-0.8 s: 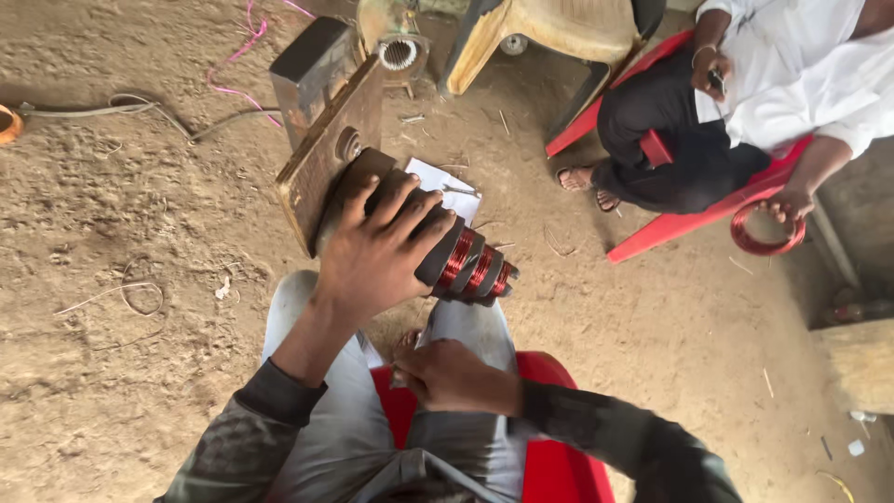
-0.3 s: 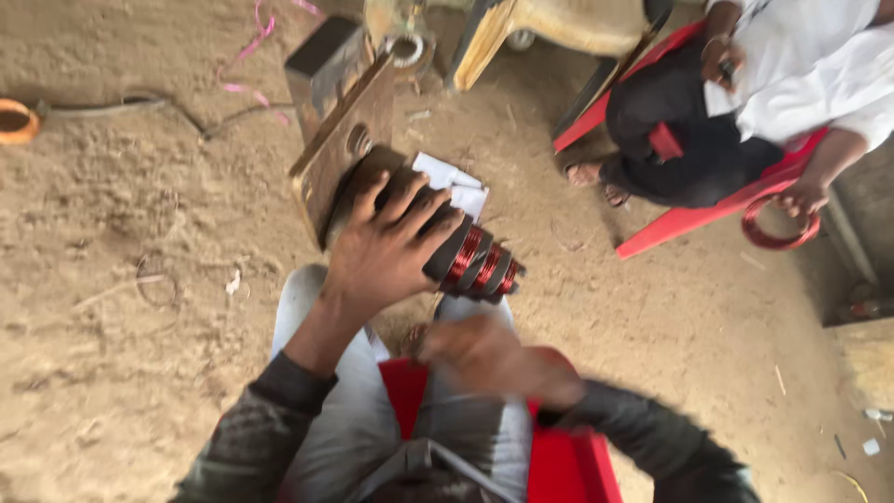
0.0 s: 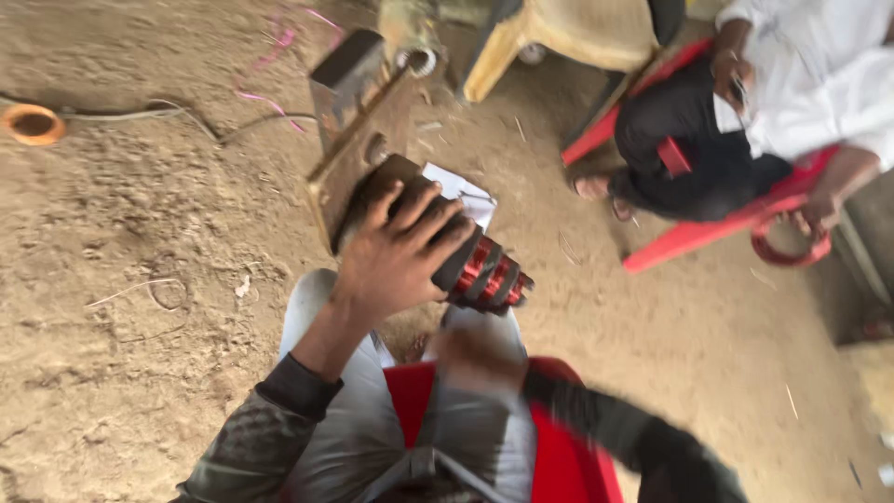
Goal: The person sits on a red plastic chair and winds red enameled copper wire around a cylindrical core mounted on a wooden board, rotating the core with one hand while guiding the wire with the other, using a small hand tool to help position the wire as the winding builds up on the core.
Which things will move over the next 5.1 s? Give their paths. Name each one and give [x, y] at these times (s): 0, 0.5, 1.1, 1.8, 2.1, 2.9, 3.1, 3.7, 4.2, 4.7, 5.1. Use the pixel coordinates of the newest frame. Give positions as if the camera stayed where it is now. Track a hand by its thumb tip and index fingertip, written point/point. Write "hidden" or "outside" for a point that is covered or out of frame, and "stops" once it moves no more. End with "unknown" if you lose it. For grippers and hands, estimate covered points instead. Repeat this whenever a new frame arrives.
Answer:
small dark hand tool: [426, 362] [422, 358] [504, 241] [434, 330] [434, 365] [414, 388] [409, 394] [442, 369] [501, 231] hidden hidden
left hand: [452, 288]/[466, 225] [451, 292]/[465, 228] [450, 298]/[465, 231] [456, 290]/[468, 227] [454, 280]/[464, 224] [456, 283]/[466, 221] [457, 284]/[465, 221] [458, 288]/[467, 220] [453, 294]/[468, 228] [437, 308]/[463, 227] [451, 313]/[459, 229]
right hand: [445, 335]/[441, 330] [448, 355]/[437, 335] [503, 268]/[498, 265] [443, 329]/[435, 327] [464, 327]/[466, 328] [464, 289]/[461, 291] [438, 376]/[438, 376] [449, 361]/[454, 361] [504, 225]/[502, 227] [449, 288]/[441, 279] [426, 295]/[418, 277]

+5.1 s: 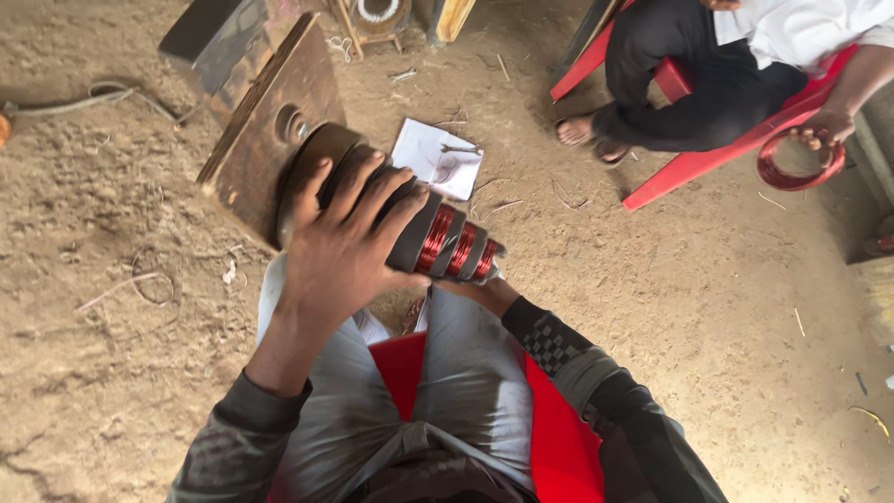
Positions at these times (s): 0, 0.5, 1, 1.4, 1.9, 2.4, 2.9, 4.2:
stepped black winding core with red copper wire: [400, 221] [409, 212] [407, 200] [407, 199] [409, 202] stops
small dark hand tool: hidden hidden [504, 189] [525, 182] [561, 211] [506, 209] [569, 210] [559, 192]
left hand: [423, 287]/[419, 195] [432, 284]/[448, 177] [430, 258]/[434, 169] [427, 260]/[433, 170] [428, 262]/[436, 172] [434, 278]/[466, 197] [434, 274]/[460, 195] [436, 270]/[464, 192]
right hand: [408, 262]/[398, 245] [442, 245]/[423, 220] [524, 185]/[495, 186] [541, 176]/[518, 171] [560, 214]/[562, 205] [505, 242]/[498, 222] [580, 206]/[583, 199] [574, 187]/[574, 184]

